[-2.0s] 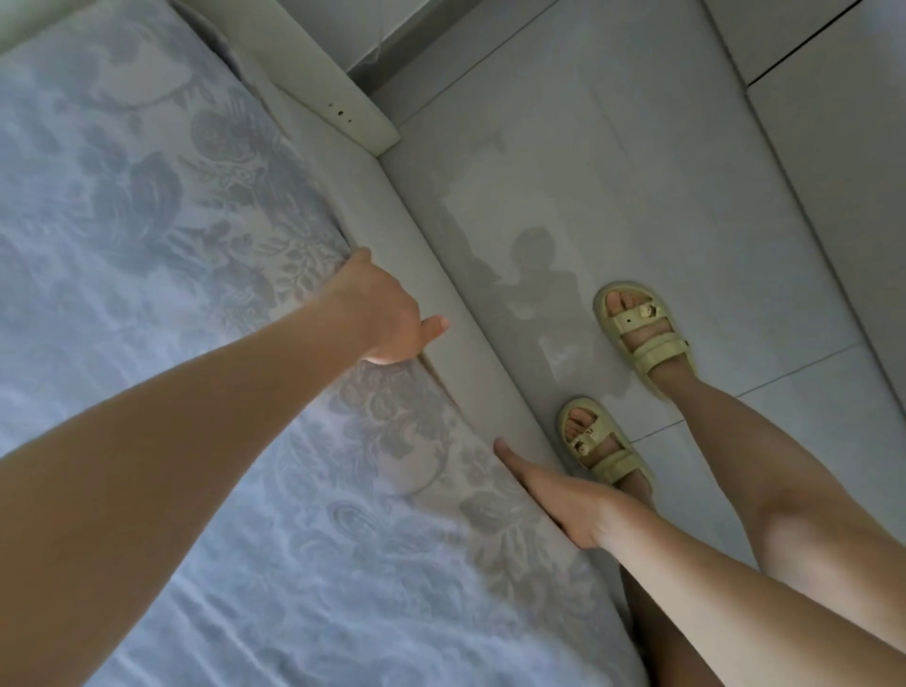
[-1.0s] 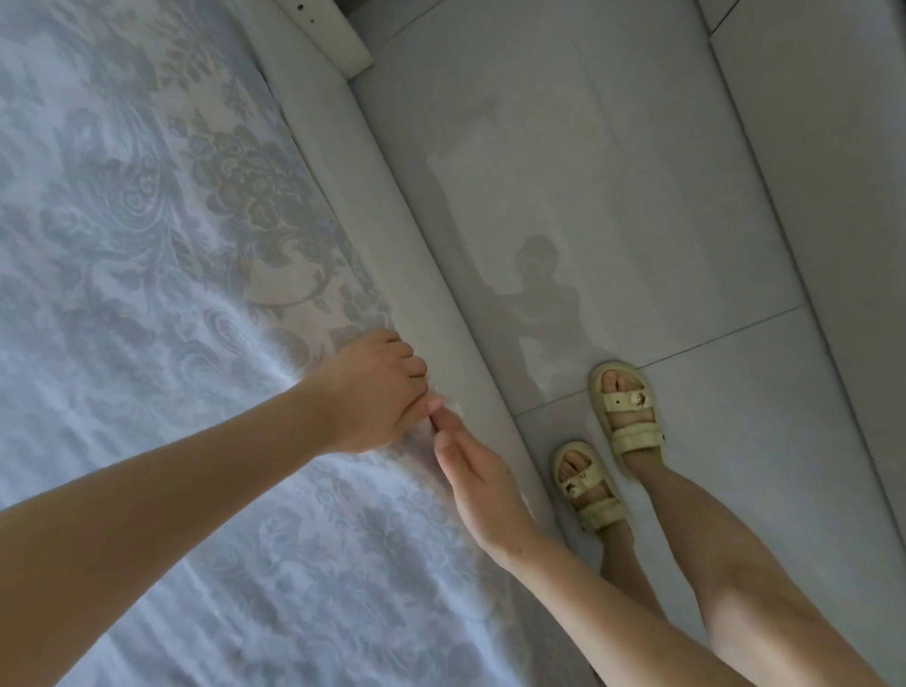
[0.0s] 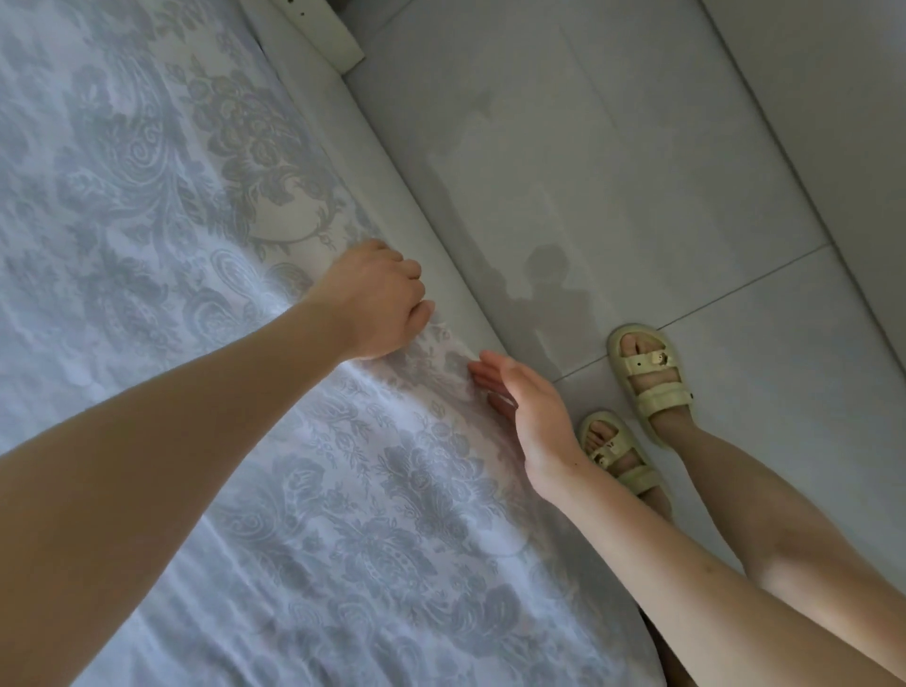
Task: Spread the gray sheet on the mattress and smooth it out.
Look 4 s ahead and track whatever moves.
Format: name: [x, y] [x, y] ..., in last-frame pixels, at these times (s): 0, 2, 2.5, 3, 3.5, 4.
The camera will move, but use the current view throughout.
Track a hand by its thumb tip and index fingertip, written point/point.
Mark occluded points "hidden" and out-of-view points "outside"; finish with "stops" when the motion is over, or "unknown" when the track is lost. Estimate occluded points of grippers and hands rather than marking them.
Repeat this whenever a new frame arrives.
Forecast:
gray floral bed sheet: [269, 439] [316, 532] [376, 547] outside [432, 641] outside
left hand: [438, 291]/[407, 298] [565, 503]/[515, 509] [604, 565]/[556, 588] [607, 560]/[547, 537] outside/[649, 654] outside
right hand: [503, 364]/[474, 355] [602, 532]/[551, 582] [604, 597]/[555, 622] outside outside outside

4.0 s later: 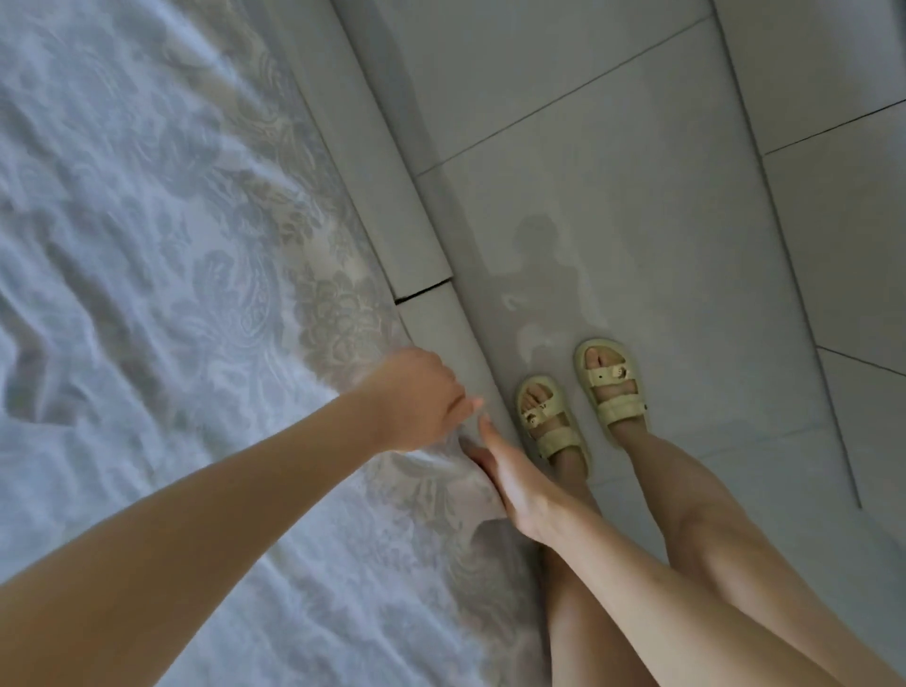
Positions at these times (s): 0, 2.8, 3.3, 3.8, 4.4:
gray floral bed sheet: [226, 340] outside outside outside outside
right hand: [481, 417]/[437, 446] outside outside outside outside

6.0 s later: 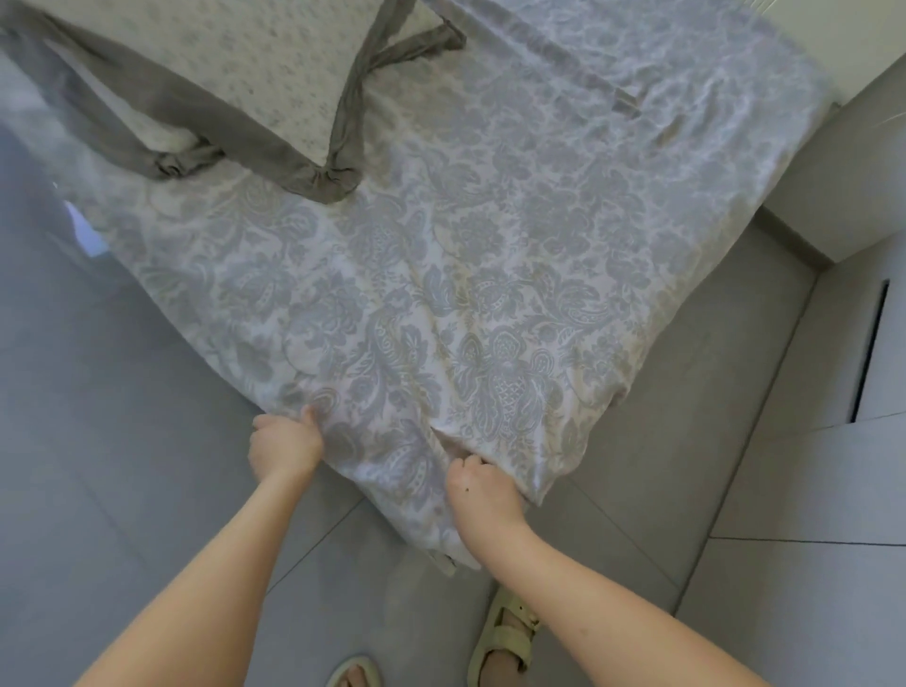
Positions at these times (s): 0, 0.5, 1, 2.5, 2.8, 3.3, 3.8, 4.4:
gray floral bed sheet: [481, 227] [422, 239] [424, 255] [450, 219] [474, 128] [388, 71] [337, 301] [327, 287]
left hand: [306, 406]/[273, 434] [307, 393]/[315, 414] [324, 450]/[324, 471] [361, 469]/[355, 472] [357, 369]/[357, 365] [195, 300]/[197, 305] [205, 355]/[211, 379] [219, 358]/[230, 369]
right hand: [470, 546]/[473, 512] [450, 498]/[452, 511] [448, 533]/[473, 543] [487, 440]/[504, 460] [473, 330]/[483, 345] [316, 250]/[332, 257] [207, 289]/[226, 292] [177, 283]/[200, 292]

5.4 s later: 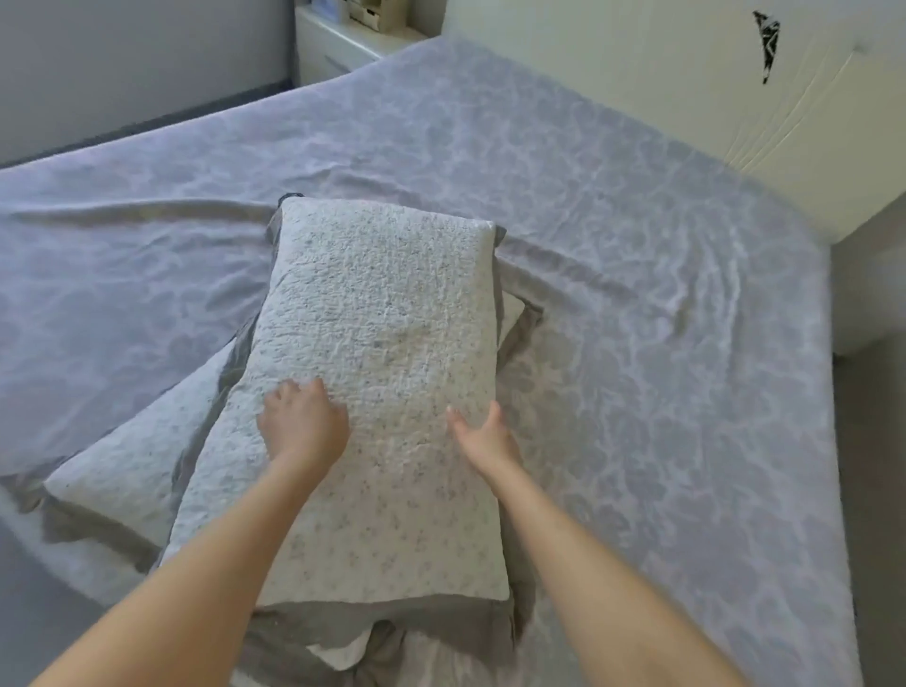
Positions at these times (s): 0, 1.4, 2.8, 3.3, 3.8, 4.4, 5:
gray floral bed sheet: [552, 227] [552, 227] [552, 227] [552, 227] [394, 461] [374, 545] [364, 512]
white floral pillow with gray ruffle: [368, 404] outside outside stops
white floral pillow with gray ruffle: [149, 460] [149, 460] [401, 429] outside [60, 332] stops
left hand: [336, 397]/[313, 391] [740, 626]/[704, 548] [396, 315]/[358, 310] [696, 560]/[655, 508] outside outside outside
right hand: [450, 405]/[493, 401] outside [531, 411]/[542, 411] outside outside outside outside

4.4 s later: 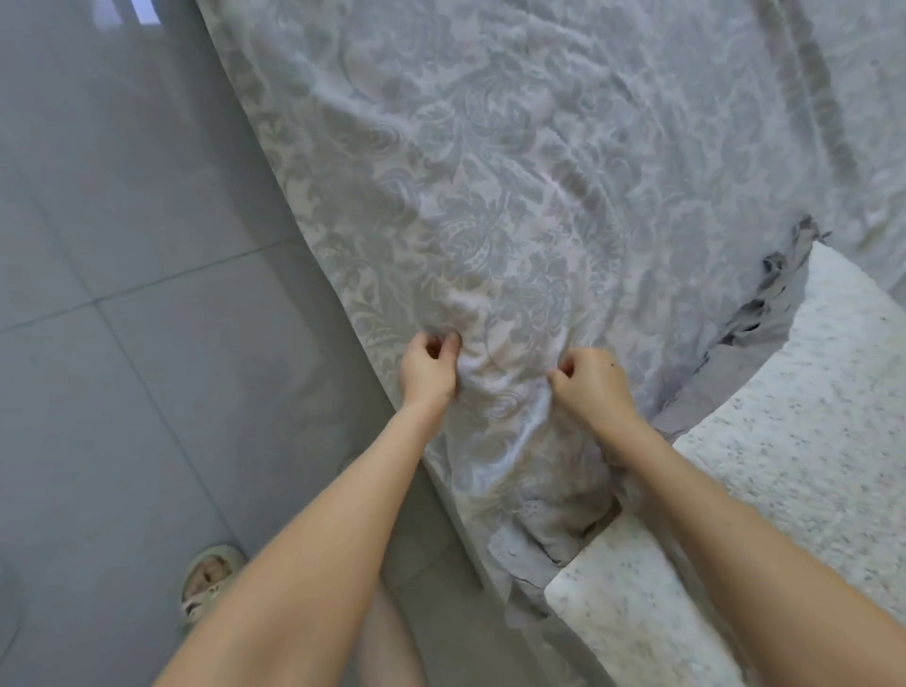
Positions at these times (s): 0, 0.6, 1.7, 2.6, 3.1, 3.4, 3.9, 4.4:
gray floral bed sheet: [566, 198] [608, 134] outside outside outside outside outside outside
left hand: [452, 329]/[450, 351] [366, 296]/[363, 307] [232, 28]/[239, 66] outside outside outside outside outside
right hand: [559, 367]/[570, 385] [502, 298]/[511, 322] [399, 110]/[407, 84] outside outside outside outside outside

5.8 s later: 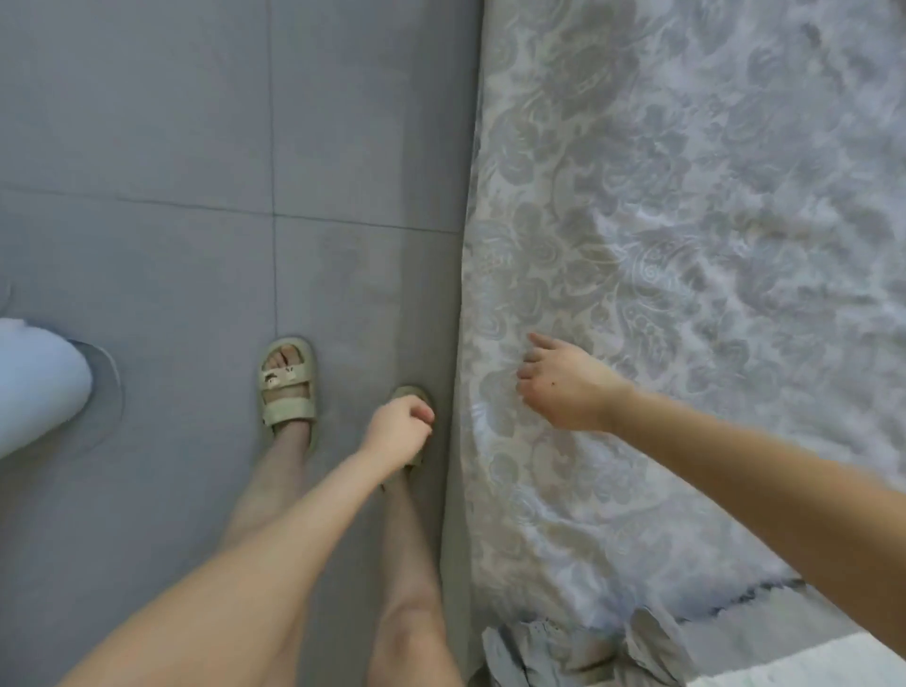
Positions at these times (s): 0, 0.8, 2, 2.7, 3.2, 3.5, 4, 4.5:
gray floral bed sheet: [694, 283] [611, 311] [564, 471] [540, 497] [546, 443] [562, 468] [582, 505] [648, 501]
left hand: [413, 427]/[433, 426] [525, 460]/[535, 446] [449, 619]/[474, 630] [498, 632]/[529, 609] [504, 630]/[533, 620] [529, 650]/[553, 636] [490, 649]/[537, 622] [520, 606]/[555, 629]
right hand: [541, 397]/[543, 401] [527, 442]/[557, 435] [500, 609]/[534, 593] [489, 645]/[543, 623] [486, 547]/[482, 531] [513, 614]/[517, 610] [518, 672]/[589, 639] [500, 536]/[555, 466]

